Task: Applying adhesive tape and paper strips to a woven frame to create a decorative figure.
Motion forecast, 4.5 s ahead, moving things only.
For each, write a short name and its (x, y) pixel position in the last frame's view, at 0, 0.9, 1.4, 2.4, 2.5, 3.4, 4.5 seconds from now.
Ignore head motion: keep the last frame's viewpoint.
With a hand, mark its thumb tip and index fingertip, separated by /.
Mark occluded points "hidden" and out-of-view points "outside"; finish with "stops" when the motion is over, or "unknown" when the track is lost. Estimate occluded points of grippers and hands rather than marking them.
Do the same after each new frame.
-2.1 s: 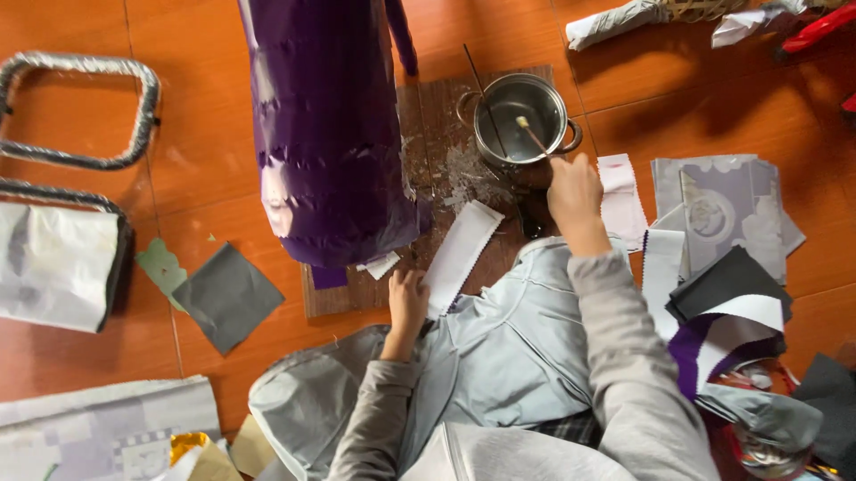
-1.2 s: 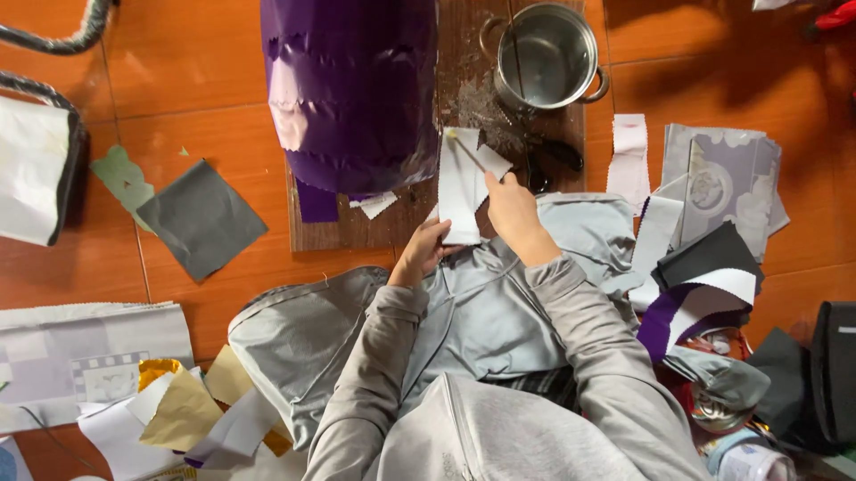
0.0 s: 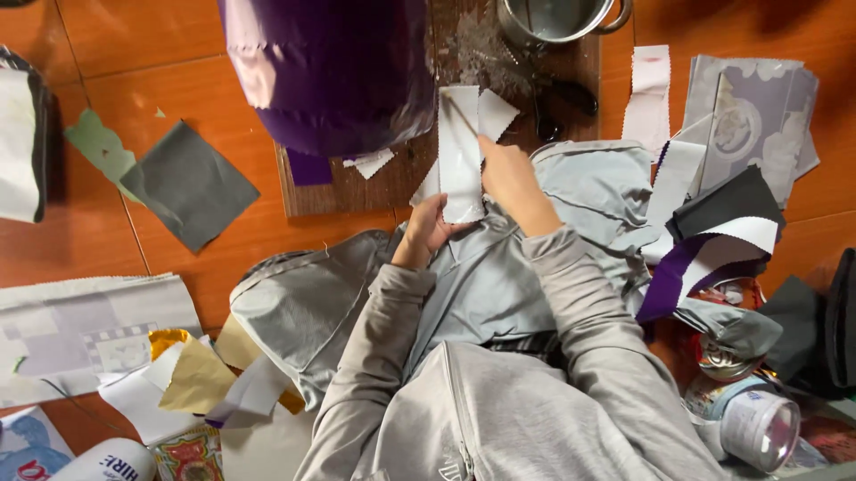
wooden glue brush: (472, 130) (574, 47) stops
purple paper strip with white back: (460, 154) (456, 169) (451, 166) (442, 171) (440, 173) (413, 179) (363, 156)
light grey cloth: (475, 283) (475, 283) (475, 283) (494, 266) (493, 265) (486, 273) (489, 274)
left hand: (445, 194)/(463, 189) (428, 199)/(447, 194) (406, 209)/(420, 201) (393, 209)/(403, 206) (393, 210)/(404, 206) (375, 205)/(386, 196) (376, 196)/(359, 186)
right hand: (493, 165)/(484, 144) (571, 96)/(550, 81) (535, 279)/(536, 265) (581, 277)/(588, 274) (586, 267)/(592, 262) (637, 337)/(627, 338) (491, 337)/(461, 328)

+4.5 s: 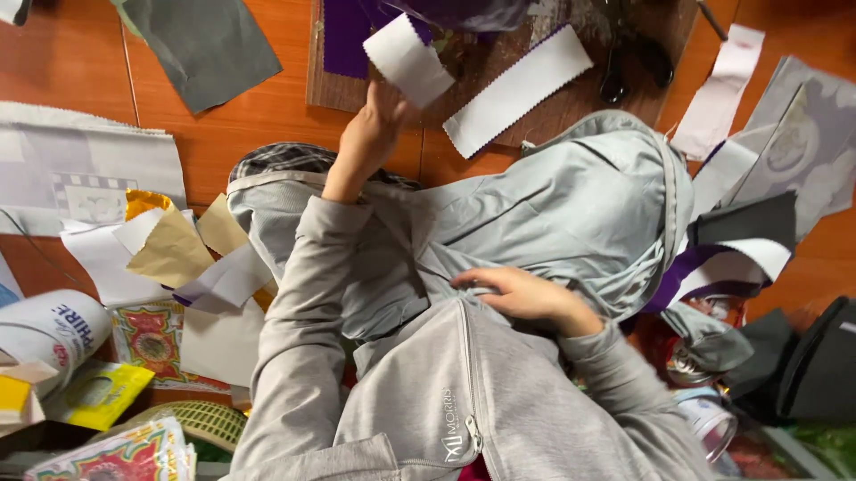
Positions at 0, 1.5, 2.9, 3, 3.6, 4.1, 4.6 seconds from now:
light grey cloth: (495, 234) (491, 216) (403, 181) (401, 184) (442, 207) (453, 201) (465, 210)
left hand: (402, 112)/(386, 94) (310, 260)/(296, 261) (234, 97)/(201, 69) (252, 111)/(223, 80) (321, 85)/(317, 77) (518, 282)/(520, 259) (530, 343)/(559, 338)
right hand: (482, 303)/(455, 285) (386, 224)/(376, 206) (387, 152)/(378, 113) (382, 189)/(372, 153) (383, 336)/(355, 312) (547, 326)/(550, 291) (672, 194)/(697, 175)

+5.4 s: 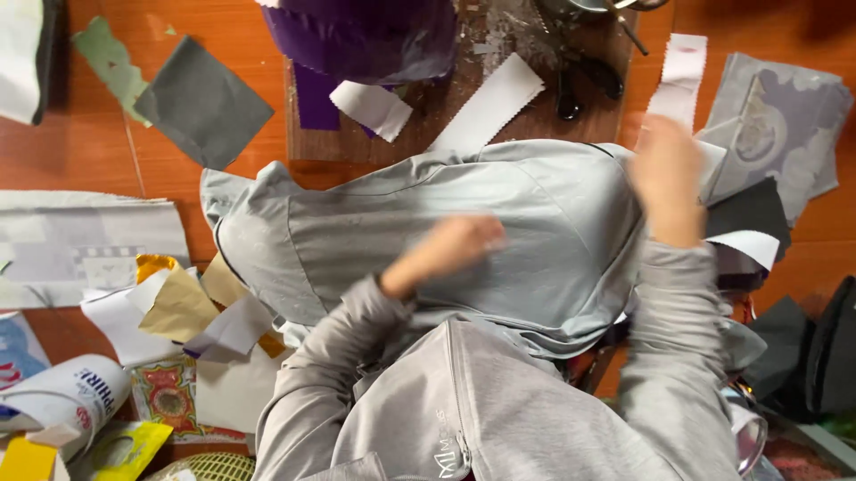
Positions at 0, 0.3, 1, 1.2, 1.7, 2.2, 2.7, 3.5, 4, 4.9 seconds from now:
wooden glue brush: (626, 27) (626, 27) (626, 27) (626, 27) (599, 46) (496, 162) (424, 142) (441, 153) (438, 143) (648, 2)
purple paper strip with white back: (370, 108) (370, 108) (370, 108) (377, 133) (359, 136) (405, 155) (384, 177) (416, 128) stops
light grey cloth: (428, 227) (444, 242) (424, 283) stops
left hand: (496, 246)/(500, 238) (432, 185)/(425, 170) (449, 192)/(432, 177) (430, 162)/(421, 163) (378, 125)/(369, 119) (418, 157)/(411, 125) (408, 190)/(410, 160) (419, 153)/(419, 131) (426, 162)/(435, 147) (405, 138)/(425, 132)
right hand: (635, 143)/(629, 134) (458, 184)/(465, 182) (519, 115)/(518, 92) (559, 80)/(564, 58) (627, 85)/(626, 67) (542, 198)/(529, 180) (473, 166)/(461, 149) (489, 182)/(476, 164) (477, 169)/(472, 150) (630, 69)/(639, 40)

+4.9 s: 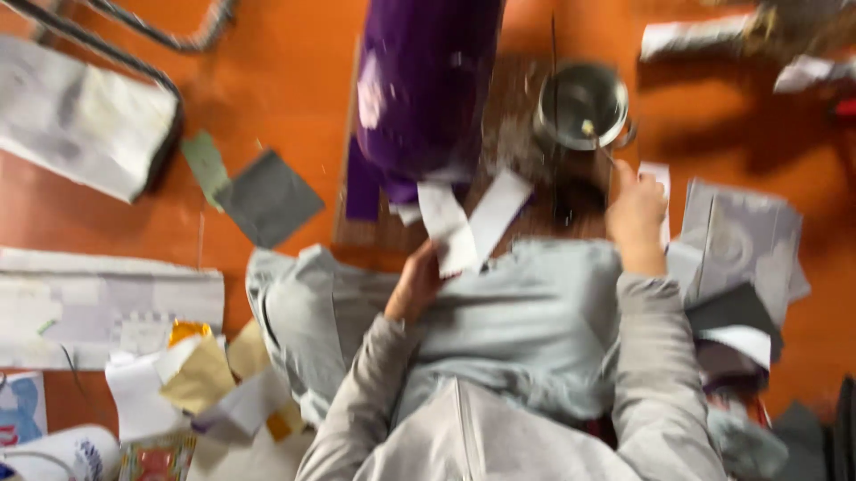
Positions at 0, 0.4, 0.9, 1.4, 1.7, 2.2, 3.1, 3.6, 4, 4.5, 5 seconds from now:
wooden glue brush: (606, 151) (599, 130) stops
purple paper strip with white back: (447, 228) (487, 252) (448, 94) outside outside outside (326, 129) hidden hidden hidden hidden
woven bamboo horse figure with purple paper: (431, 73) (431, 73) (431, 73) (431, 73) outside outside (319, 198) (400, 50) (367, 44) (406, 46) (466, 45)
left hand: (433, 245)/(448, 241) (464, 252)/(468, 227) (363, 51)/(368, 31) outside outside outside (266, 75)/(298, 44) (367, 79)/(339, 28) (309, 137)/(250, 91) (383, 177)/(363, 140) (415, 171)/(402, 132)
right hand: (605, 194)/(607, 174) (492, 247)/(480, 231) (553, 121)/(548, 101) outside outside outside (400, 93)/(373, 17) unknown

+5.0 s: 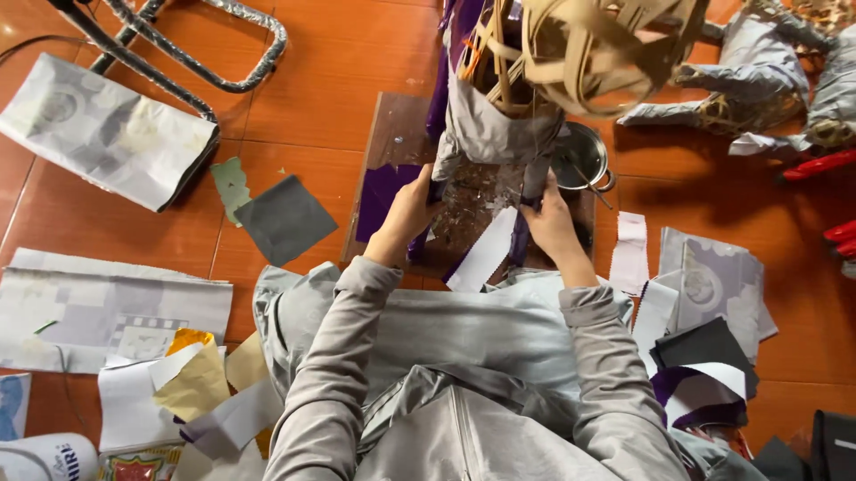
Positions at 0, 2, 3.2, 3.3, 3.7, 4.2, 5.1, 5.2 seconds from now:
wooden glue brush: (594, 188) (594, 188) (568, 215) (555, 229) (499, 288) (467, 261) (479, 301) (468, 266)
purple paper strip with white back: (483, 250) (483, 250) (468, 252) (467, 263) (458, 262) (450, 263) (448, 257) (450, 253)
woven bamboo horse figure with purple paper: (499, 94) (484, 131) (479, 140) stops
left hand: (444, 204)/(436, 169) (436, 226)/(412, 173) (453, 282)/(452, 285) (454, 287)/(453, 289) (453, 287)/(454, 285) (445, 290)/(453, 293) (435, 280)/(447, 278) (434, 278)/(448, 277)
right hand: (521, 204)/(539, 162) (659, 135)/(660, 124) (579, 241)/(569, 235) (601, 245)/(588, 236) (536, 333)/(527, 319) (481, 286)/(484, 285) (507, 343)/(504, 322) (496, 311)/(488, 283)

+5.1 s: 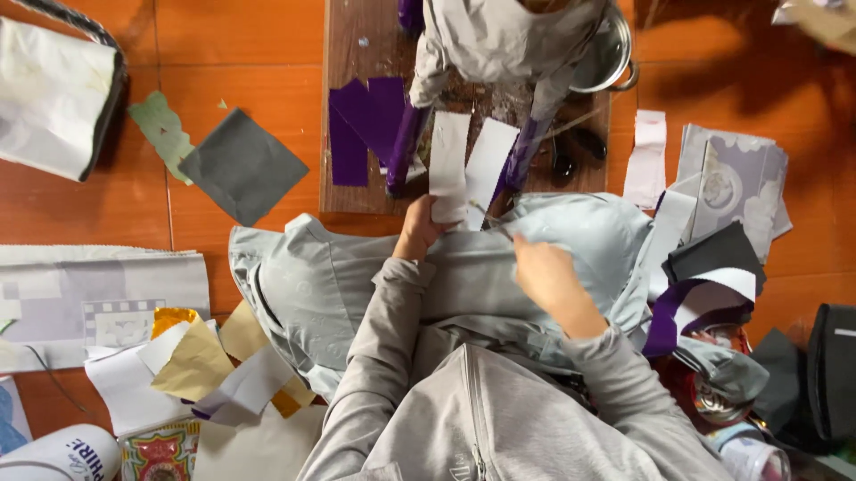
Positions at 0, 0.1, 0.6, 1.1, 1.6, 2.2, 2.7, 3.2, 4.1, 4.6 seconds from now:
wooden glue brush: (496, 224) (483, 186) (482, 145) (511, 184) (522, 201) (549, 247) stops
purple paper strip with white back: (448, 167) (450, 162) (448, 162) (445, 150) (465, 167) outside (475, 10) (471, 32) (476, 39) (496, 36)
woven bamboo horse figure with purple paper: (506, 29) (506, 29) (506, 29) (506, 29) (506, 29) (506, 29) (506, 29) (506, 29) outside outside
left hand: (434, 194)/(447, 189) (432, 191)/(448, 188) (437, 196)/(426, 174) (433, 192)/(436, 178) (419, 174)/(416, 160) outside outside outside (383, 9)/outside (436, 110)/(426, 55)
right hand: (525, 262)/(520, 239) (511, 228)/(500, 198) (485, 174)/(489, 165) (527, 218)/(517, 200) (509, 193)/(516, 181) outside outside outside (579, 32)/outside (542, 91)/(559, 47)

